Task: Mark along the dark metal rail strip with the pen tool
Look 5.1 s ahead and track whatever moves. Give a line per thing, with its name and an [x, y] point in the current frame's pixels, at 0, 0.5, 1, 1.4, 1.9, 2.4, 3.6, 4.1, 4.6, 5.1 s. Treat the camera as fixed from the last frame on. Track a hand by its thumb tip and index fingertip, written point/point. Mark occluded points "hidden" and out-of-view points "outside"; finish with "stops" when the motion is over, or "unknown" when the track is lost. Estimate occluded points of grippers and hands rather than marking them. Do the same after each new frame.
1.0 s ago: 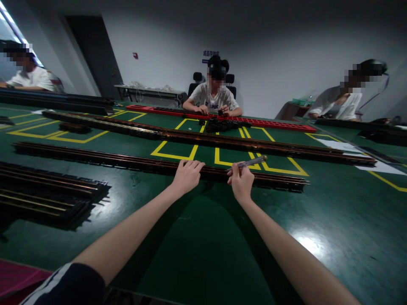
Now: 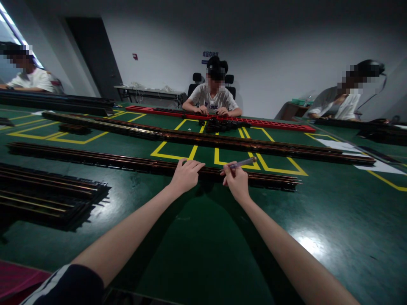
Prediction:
dark metal rail strip: [156, 167] [156, 167] [156, 167] [151, 166] [151, 166] [150, 166] [145, 165] [142, 165] stops
left hand: [197, 171]/[205, 165] [206, 175]/[202, 166] [205, 173]/[201, 166] [201, 171]/[201, 164] [200, 171]/[202, 166] [200, 171]/[201, 166] [196, 170]/[202, 165] [192, 170]/[202, 163] [204, 174]/[204, 164] [204, 172]/[203, 165]

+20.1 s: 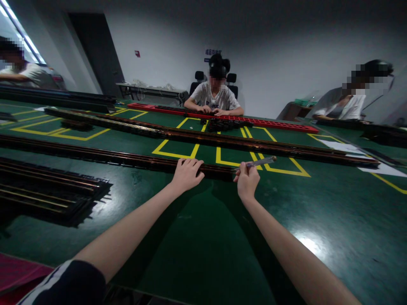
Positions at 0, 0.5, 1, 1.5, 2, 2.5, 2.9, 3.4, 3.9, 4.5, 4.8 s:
dark metal rail strip: [118, 158] [119, 158] [114, 158] [110, 157] [113, 156] [136, 159] [149, 161] [168, 163] [182, 164] [197, 164] [219, 166]
gray pen tool: [258, 163] [261, 162] [266, 161] [228, 175] [221, 177] [230, 177] [229, 180] [231, 177] [233, 176] [237, 176] [247, 178]
left hand: [203, 171]/[203, 163] [200, 169]/[203, 162] [198, 168]/[198, 163] [198, 168]/[199, 164] [197, 170]/[206, 163] [193, 167]/[199, 161] [191, 167]/[199, 162] [185, 164]/[192, 159] [186, 164]/[196, 160] [190, 164]/[199, 159] [197, 163]/[206, 158]
right hand: [242, 160]/[240, 167] [245, 160]/[242, 166] [251, 160]/[247, 166] [221, 167]/[221, 167] [217, 173]/[217, 170] [225, 174]/[226, 170] [228, 175]/[225, 171] [231, 174]/[228, 169] [233, 171]/[230, 168] [236, 170]/[234, 167] [249, 169]/[246, 169]

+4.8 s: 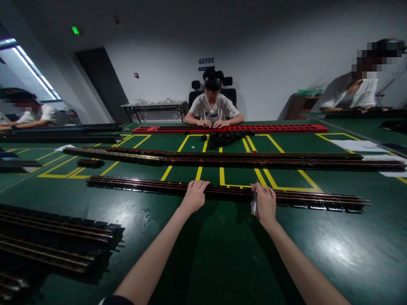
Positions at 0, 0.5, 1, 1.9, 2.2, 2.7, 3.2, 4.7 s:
dark metal rail strip: [224, 191] [221, 191] [239, 193] [253, 193] [258, 195] stops
gray pen tool: [254, 202] [263, 203] [254, 202] [245, 203] [240, 202] [241, 203] [238, 205] [243, 205]
left hand: [202, 191]/[209, 183] [192, 189]/[196, 183] [207, 190]/[209, 184] [197, 190]/[199, 183] [214, 194]/[215, 185] [187, 187]/[191, 183] [209, 193]/[210, 185] [212, 193]/[213, 186]
right hand: [255, 192]/[252, 191] [267, 192]/[260, 189] [250, 194]/[245, 189] [237, 194]/[238, 193] [232, 192]/[234, 192] [233, 193]/[235, 192] [229, 194]/[232, 193] [232, 195]/[235, 193]

